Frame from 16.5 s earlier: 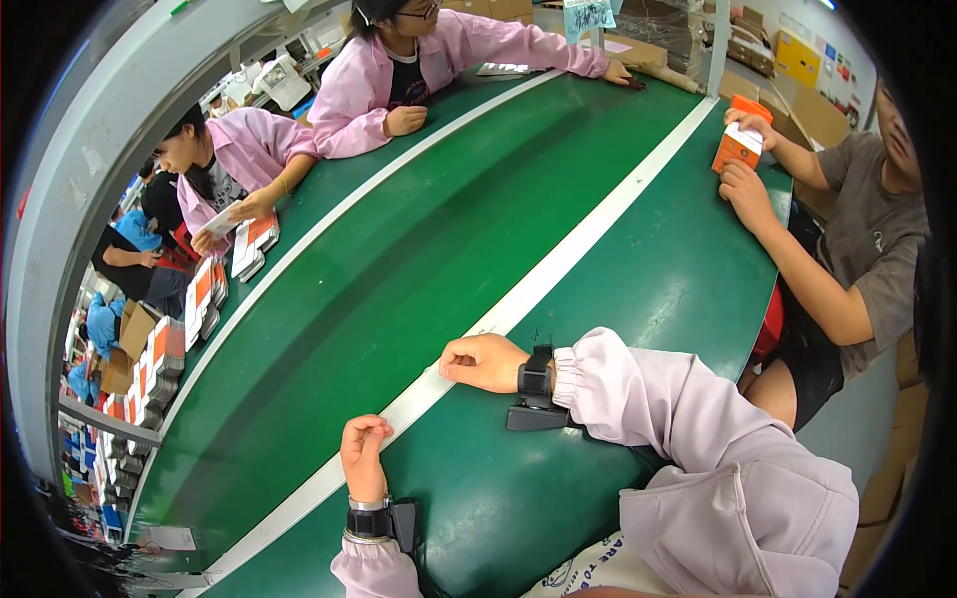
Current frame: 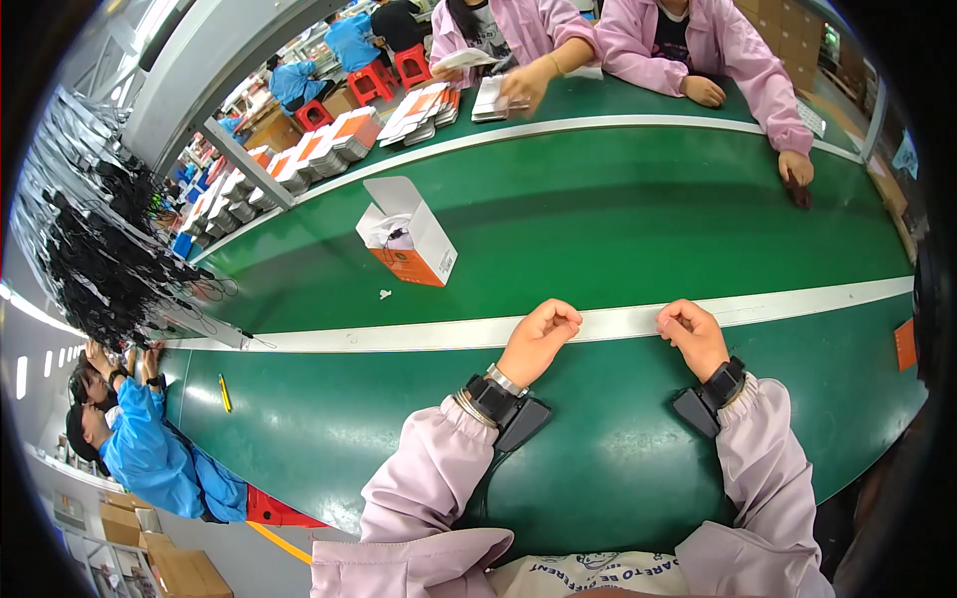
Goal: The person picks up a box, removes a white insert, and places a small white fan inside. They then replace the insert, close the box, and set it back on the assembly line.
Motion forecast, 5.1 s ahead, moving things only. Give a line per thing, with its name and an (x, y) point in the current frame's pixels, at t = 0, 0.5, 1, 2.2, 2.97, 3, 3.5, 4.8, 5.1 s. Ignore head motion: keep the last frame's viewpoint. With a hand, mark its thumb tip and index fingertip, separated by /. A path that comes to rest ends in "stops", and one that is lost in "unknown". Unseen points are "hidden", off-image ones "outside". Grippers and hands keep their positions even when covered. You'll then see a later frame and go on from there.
orange and white cardboard box: (410, 242) (410, 242) (410, 242) (471, 242) (662, 350) stops

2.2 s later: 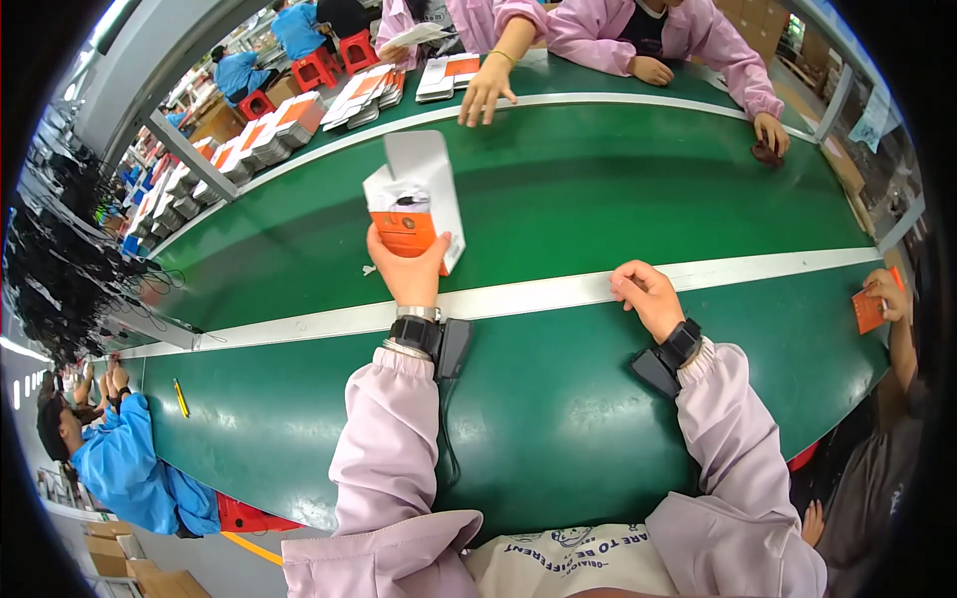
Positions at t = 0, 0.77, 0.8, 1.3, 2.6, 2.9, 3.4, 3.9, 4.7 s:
orange and white cardboard box: (416, 214) (619, 298) (620, 297) (617, 296) (626, 293) (623, 294) (622, 291) (625, 286) (621, 298)
left hand: (447, 236)/(381, 224) (580, 333)/(517, 276) (580, 331)/(517, 276) (533, 290)/(497, 269) (561, 321)/(550, 307) (568, 334)/(554, 305) (555, 336)/(539, 305) (540, 326)/(512, 298) (536, 309)/(535, 306)
right hand: (616, 281)/(614, 281) (580, 333)/(611, 299) (579, 333)/(611, 299) (576, 347)/(607, 312) (578, 350)/(607, 293) (579, 345)/(593, 280) (581, 341)/(588, 282) (583, 339)/(590, 281) (581, 344)/(587, 325)

